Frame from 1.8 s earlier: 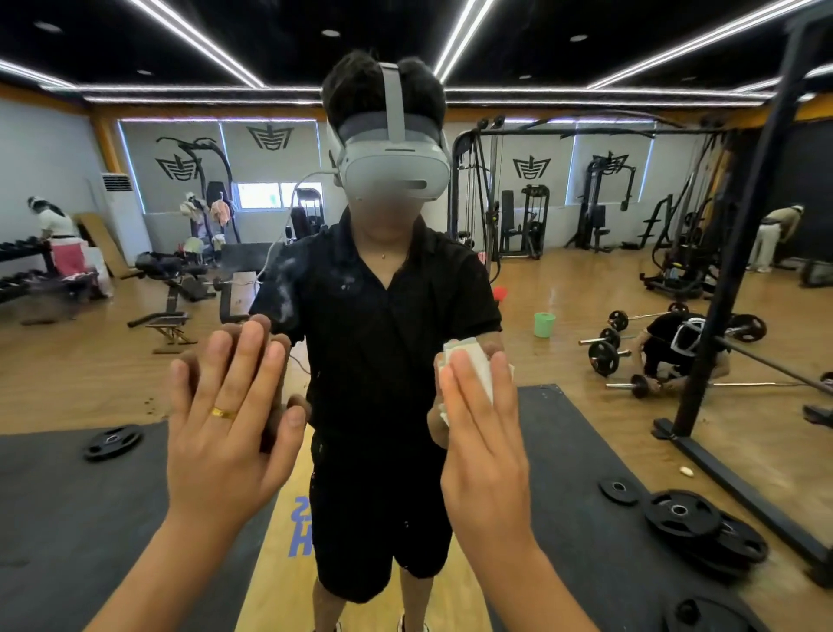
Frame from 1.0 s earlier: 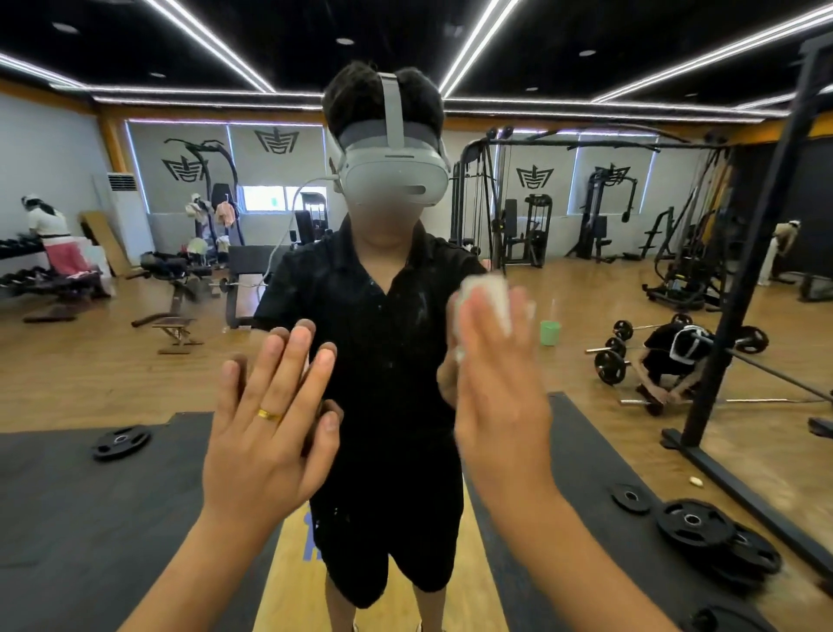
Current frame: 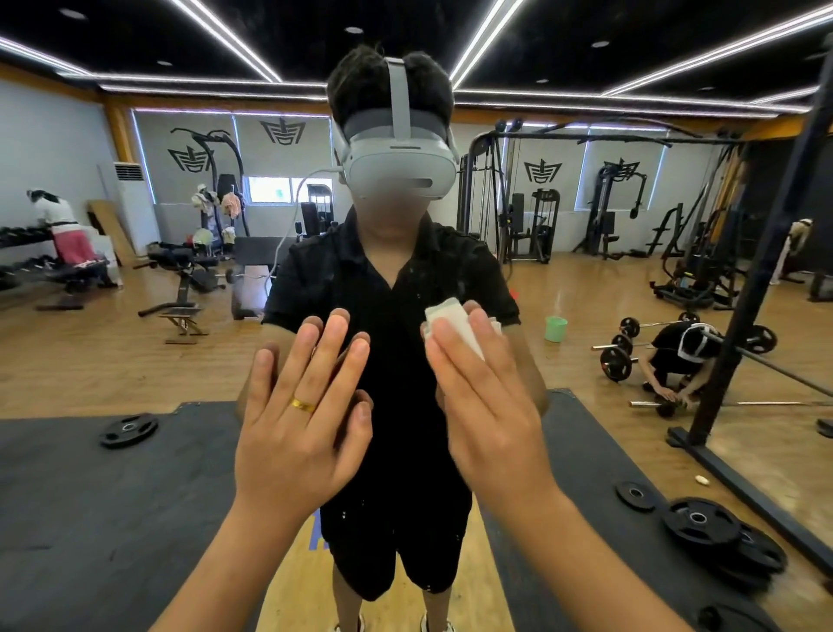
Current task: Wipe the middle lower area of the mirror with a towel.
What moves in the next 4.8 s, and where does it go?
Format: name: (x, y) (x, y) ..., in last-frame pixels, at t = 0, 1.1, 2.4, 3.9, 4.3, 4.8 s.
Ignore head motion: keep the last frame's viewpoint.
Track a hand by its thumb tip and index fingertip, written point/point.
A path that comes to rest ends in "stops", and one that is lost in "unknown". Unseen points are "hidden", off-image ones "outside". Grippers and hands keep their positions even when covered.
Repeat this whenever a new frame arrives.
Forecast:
small folded white towel: (452, 330) (426, 348) (359, 346) (254, 323) (205, 350) (189, 347)
left hand: (355, 391)/(352, 331) (218, 389)/(199, 326) (224, 394)/(197, 330) (52, 372)/(9, 300) (52, 368)/(11, 298) (49, 368)/(18, 297)
right hand: (453, 369)/(443, 328) (409, 379)/(415, 333) (363, 381)/(351, 328) (253, 359)/(244, 308) (208, 386)/(191, 334) (188, 376)/(190, 326)

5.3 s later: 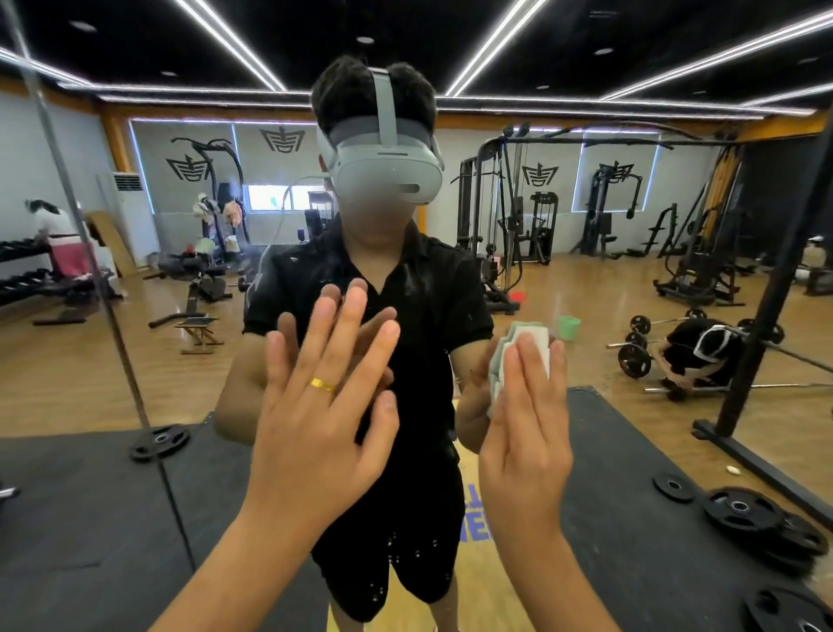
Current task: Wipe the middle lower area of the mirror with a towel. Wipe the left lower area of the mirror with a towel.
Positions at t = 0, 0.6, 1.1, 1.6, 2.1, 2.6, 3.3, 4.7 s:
small folded white towel: (525, 358) (396, 338) (444, 294) (376, 296) (342, 289) (319, 291) (328, 314) (315, 300)
left hand: (374, 379)/(374, 313) (286, 385)/(263, 317) (286, 384)/(264, 317) (288, 383)/(264, 318) (287, 383)/(263, 318) (279, 384)/(260, 319) (311, 364)/(296, 306) (316, 337)/(300, 288)
right hand: (507, 397)/(517, 348) (393, 366)/(385, 323) (432, 327)/(436, 281) (372, 333)/(364, 289) (334, 327)/(324, 281) (315, 335)/(295, 288) (425, 386)/(430, 312) (461, 396)/(451, 344)

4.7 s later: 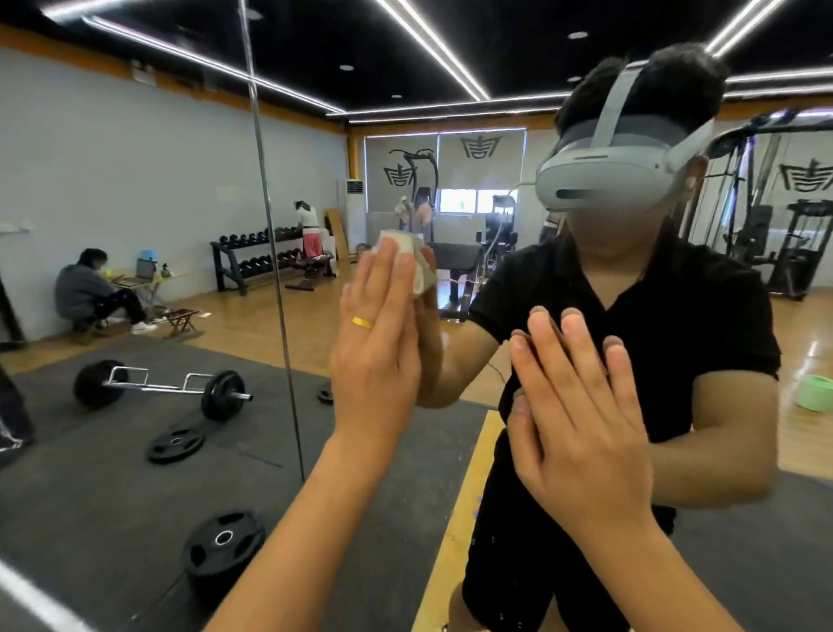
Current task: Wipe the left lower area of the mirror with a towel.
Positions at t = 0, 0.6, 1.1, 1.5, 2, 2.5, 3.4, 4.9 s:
small folded white towel: (404, 265) (304, 219) (320, 178) (404, 239) (336, 181) (409, 218) (375, 412) (398, 378)
left hand: (399, 298)/(391, 252) (305, 245)/(286, 188) (322, 226)/(322, 170) (383, 257)/(392, 218) (320, 226)/(332, 165) (368, 261)/(389, 207) (379, 440)/(375, 402) (404, 415)/(402, 383)

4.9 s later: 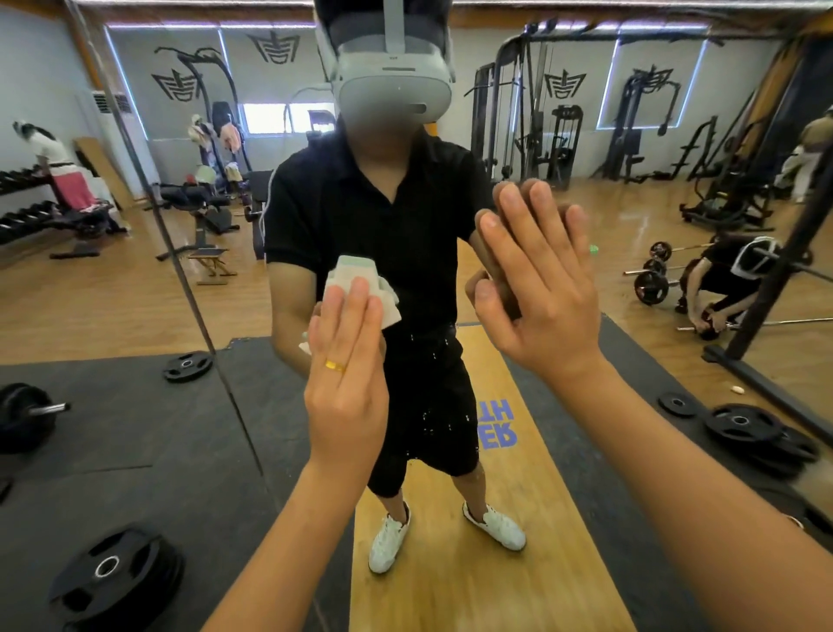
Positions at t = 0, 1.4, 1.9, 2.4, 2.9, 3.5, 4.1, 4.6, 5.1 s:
small folded white towel: (354, 297) (424, 345) (443, 343) (471, 330) (508, 325) (614, 157) (635, 107) (705, 151) (554, 362)
left hand: (369, 334)/(362, 301) (432, 368)/(434, 339) (463, 368)/(451, 337) (494, 360)/(479, 328) (530, 353)/(513, 320) (618, 194)/(616, 152) (617, 172)/(658, 105) (685, 206)/(711, 153) (569, 395)/(563, 359)
right hand: (491, 264)/(498, 203) (511, 283)/(506, 224) (652, 342)/(653, 297) (656, 344)/(653, 301) (659, 346)/(662, 302) (657, 345)/(653, 304) (657, 344)/(656, 301) (663, 348)/(661, 305) (664, 348)/(664, 303)

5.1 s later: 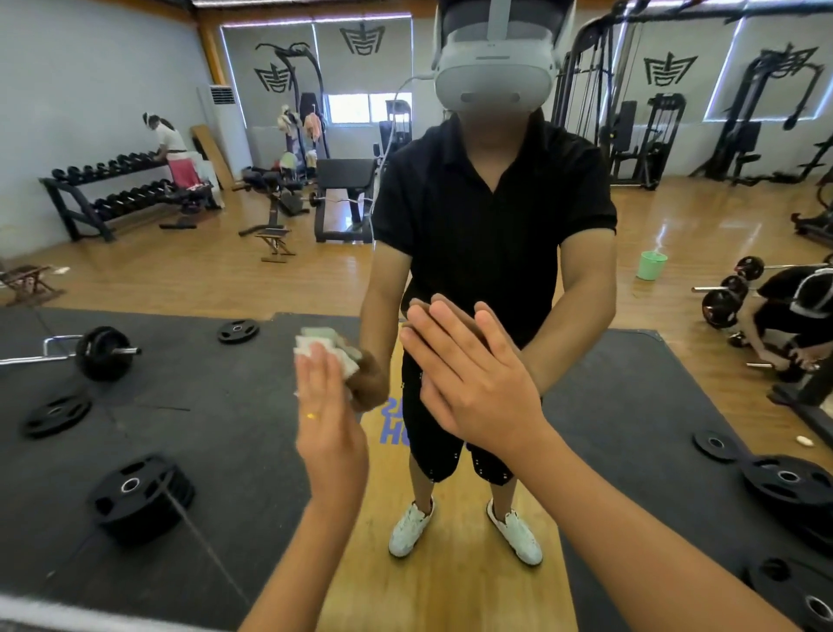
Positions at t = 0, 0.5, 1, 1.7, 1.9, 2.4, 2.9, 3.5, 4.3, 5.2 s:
small folded white towel: (324, 360) (376, 368) (368, 363) (398, 362) (420, 363) (436, 308) (519, 111) (407, 334) (465, 368) (536, 352)
left hand: (339, 393)/(332, 358) (383, 402)/(381, 365) (377, 389)/(372, 358) (406, 392)/(407, 356) (439, 390)/(436, 358) (423, 330)/(425, 294) (486, 159)/(485, 105) (401, 362)/(401, 329) (481, 396)/(476, 365) (532, 376)/(546, 348)
right hand: (429, 361)/(415, 315) (430, 359)/(415, 314) (430, 358)/(414, 313) (617, 379)/(615, 331) (622, 373)/(623, 325) (624, 376)/(622, 329) (624, 377)/(621, 330) (623, 373)/(622, 327) (626, 373)/(625, 327) (630, 373)/(626, 328)

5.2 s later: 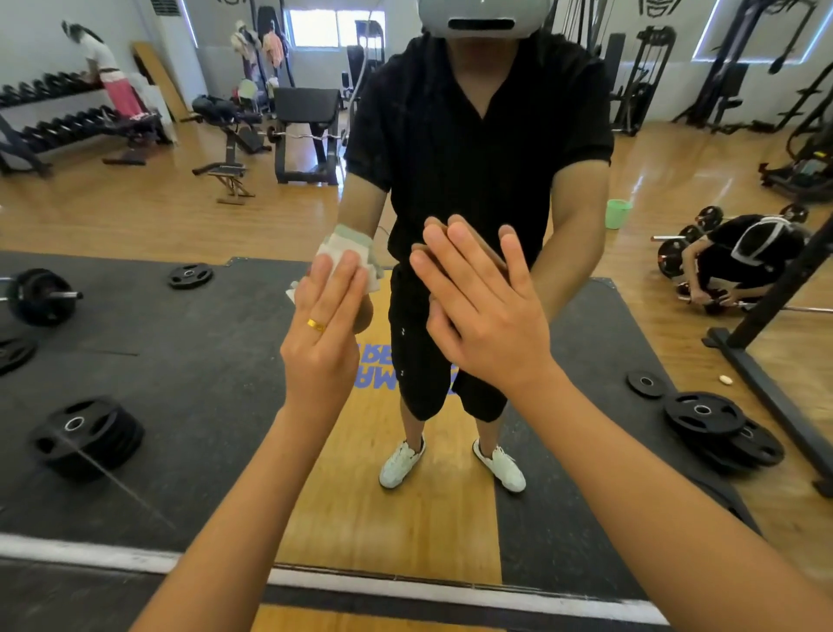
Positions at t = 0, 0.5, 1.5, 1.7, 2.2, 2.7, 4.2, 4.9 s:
small folded white towel: (341, 265) (350, 293) (420, 306) (361, 292) (382, 296) (411, 301) (474, 321) (535, 331)
left hand: (340, 289)/(349, 260) (354, 327)/(349, 290) (407, 335)/(420, 304) (368, 323)/(365, 290) (378, 331)/(382, 296) (412, 339)/(418, 303) (481, 348)/(473, 315) (535, 357)/(537, 323)
right hand: (442, 287)/(428, 238) (553, 338)/(548, 292) (547, 340)/(552, 295) (547, 341)/(551, 296) (548, 341)/(550, 296) (548, 342)/(547, 297) (744, 353)/(772, 302) (743, 353)/(770, 307)

